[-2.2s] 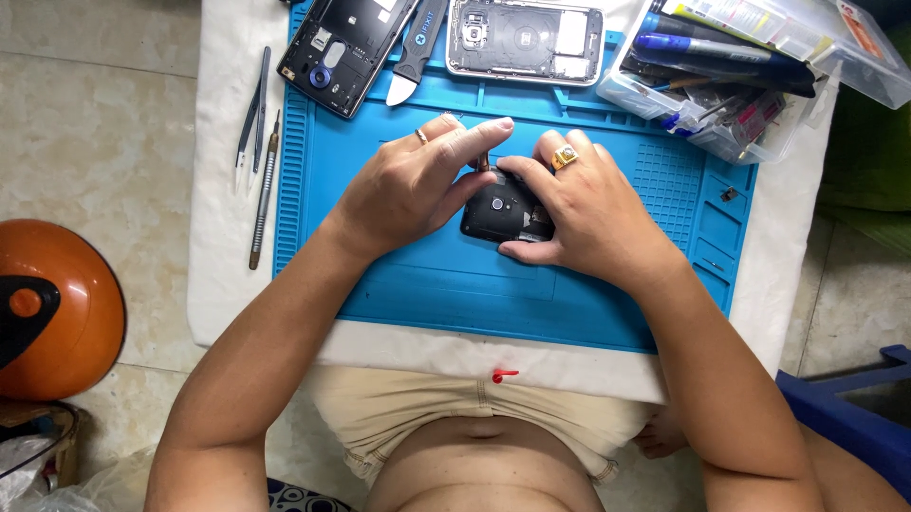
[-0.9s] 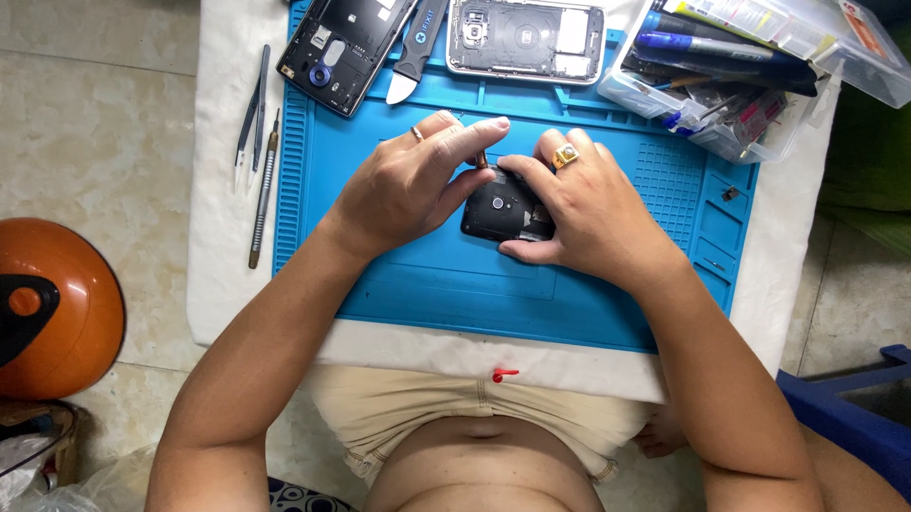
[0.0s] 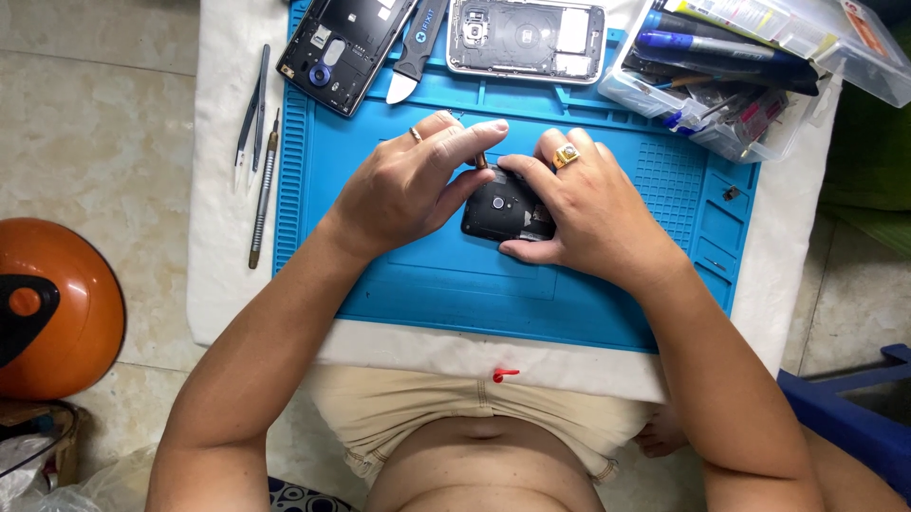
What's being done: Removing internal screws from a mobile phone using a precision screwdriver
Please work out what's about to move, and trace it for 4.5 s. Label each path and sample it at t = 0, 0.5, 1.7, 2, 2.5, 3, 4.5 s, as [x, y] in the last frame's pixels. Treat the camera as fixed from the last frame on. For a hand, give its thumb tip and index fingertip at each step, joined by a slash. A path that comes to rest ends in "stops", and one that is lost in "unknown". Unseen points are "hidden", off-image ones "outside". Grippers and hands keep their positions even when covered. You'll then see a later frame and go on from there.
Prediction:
black phone with back cover removed: [515, 209] [516, 209] [516, 209] [516, 209] [516, 176] [511, 174] [517, 213]
gold precision screwdriver: [481, 158] [480, 158] [479, 158] [469, 149] [386, 103] [401, 111] [485, 151]
left hand: [490, 174]/[495, 129] [490, 173]/[495, 132] [489, 170]/[493, 132] [481, 168]/[479, 129] [396, 114]/[325, 61] [412, 124]/[350, 67] [489, 161]/[504, 125]
right hand: [504, 251]/[503, 166] [504, 251]/[503, 166] [504, 251]/[503, 166] [505, 260]/[512, 165] [525, 167]/[496, 163] [533, 157]/[506, 152] [510, 208]/[511, 163]

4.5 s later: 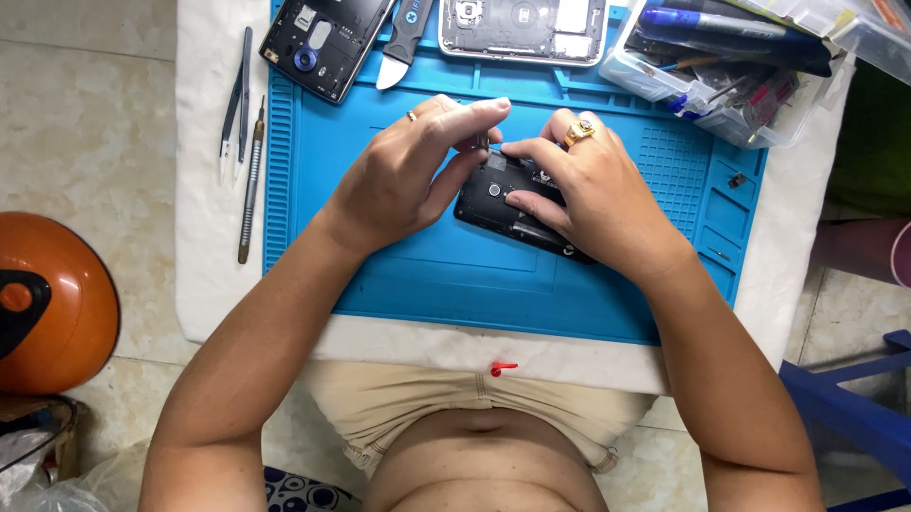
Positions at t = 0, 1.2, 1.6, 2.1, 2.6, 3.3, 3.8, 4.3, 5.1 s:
gold precision screwdriver: [481, 139] [476, 135] [470, 146] [476, 166] [490, 178] [482, 190] [489, 176] [490, 176] [382, 56]
left hand: [485, 150]/[500, 112] [489, 154]/[487, 101] [481, 167]/[482, 114] [487, 184]/[497, 141] [490, 189]/[517, 159] [496, 206]/[512, 169] [486, 181]/[518, 150] [484, 182]/[522, 150] [405, 84]/[397, 56]
right hand: [508, 199]/[509, 151] [485, 236]/[505, 163] [495, 232]/[517, 156] [500, 232]/[520, 158] [498, 231]/[522, 157] [498, 230]/[522, 156] [498, 230]/[523, 159] [498, 228]/[527, 162] [495, 237]/[512, 165]

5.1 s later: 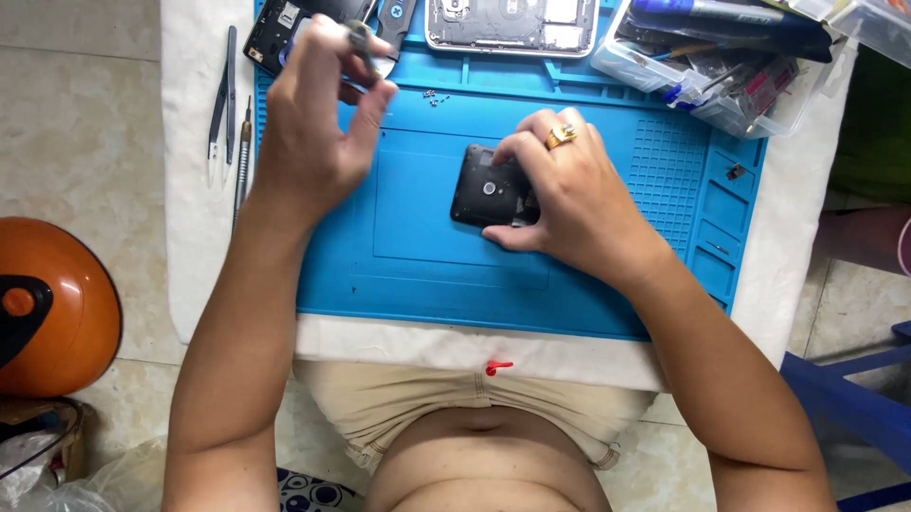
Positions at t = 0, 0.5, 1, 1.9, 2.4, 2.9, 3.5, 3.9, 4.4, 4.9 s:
black phone with back cover removed: [504, 192] [489, 204] [495, 201] [488, 200] [489, 200] [489, 200] [486, 199] [484, 196] [484, 197] [478, 203]
gold precision screwdriver: [364, 54] [329, 41] [424, 101] [471, 145] [469, 142] [470, 143] [463, 129] [403, 68] [354, 43] [451, 117]
left hand: [389, 82]/[379, 53] [356, 58]/[343, 40] [444, 128]/[417, 42] [467, 150]/[495, 120] [477, 156]/[489, 109] [477, 156]/[493, 109] [470, 149]/[474, 92] [407, 96]/[400, 61] [381, 72]/[352, 48] [465, 148]/[453, 74]
right hand: [488, 235]/[503, 162] [477, 259]/[477, 172] [523, 250]/[513, 166] [506, 246]/[497, 155] [505, 244]/[497, 160] [505, 245]/[497, 161] [506, 247]/[496, 159] [505, 245]/[496, 159] [506, 245]/[495, 159] [498, 247]/[486, 160]

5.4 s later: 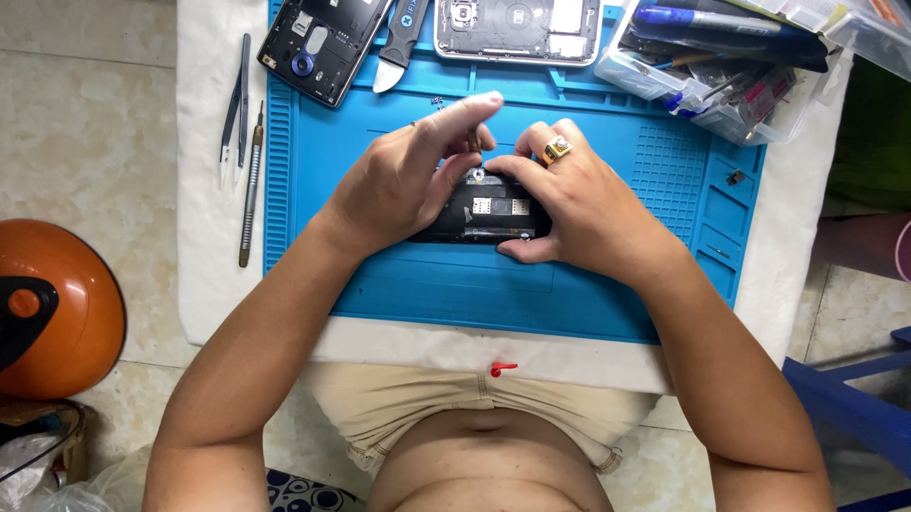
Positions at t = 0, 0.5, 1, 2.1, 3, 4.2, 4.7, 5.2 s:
gold precision screwdriver: [474, 141] [482, 160] [482, 145] [479, 140] [361, 49] [478, 141] [484, 144] [498, 163]
left hand: [477, 157]/[488, 104] [486, 166]/[508, 132] [475, 155]/[503, 108] [482, 157]/[497, 99] [383, 81]/[376, 46] [485, 165]/[482, 106] [487, 166]/[494, 111] [495, 173]/[520, 136]
right hand: [500, 252]/[489, 165] [499, 248]/[493, 169] [499, 251]/[484, 163] [501, 251]/[481, 163] [493, 252]/[484, 166] [533, 259]/[539, 176] [517, 262]/[528, 179] [517, 260]/[529, 180]

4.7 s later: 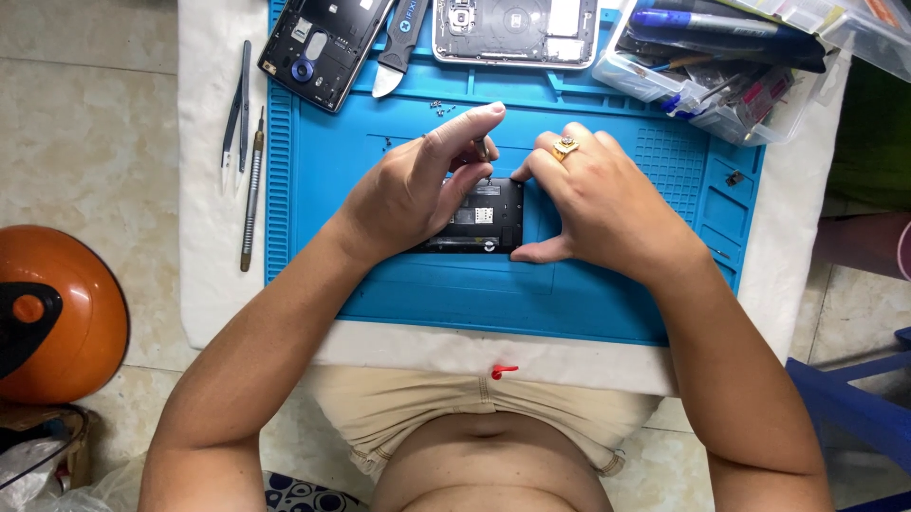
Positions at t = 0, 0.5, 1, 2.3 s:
gold precision screwdriver: [481, 148] [495, 167] hidden [496, 163]
left hand: [485, 169]/[491, 115] [493, 177]/[517, 140] [504, 184]/[522, 153] [485, 170]/[520, 125]

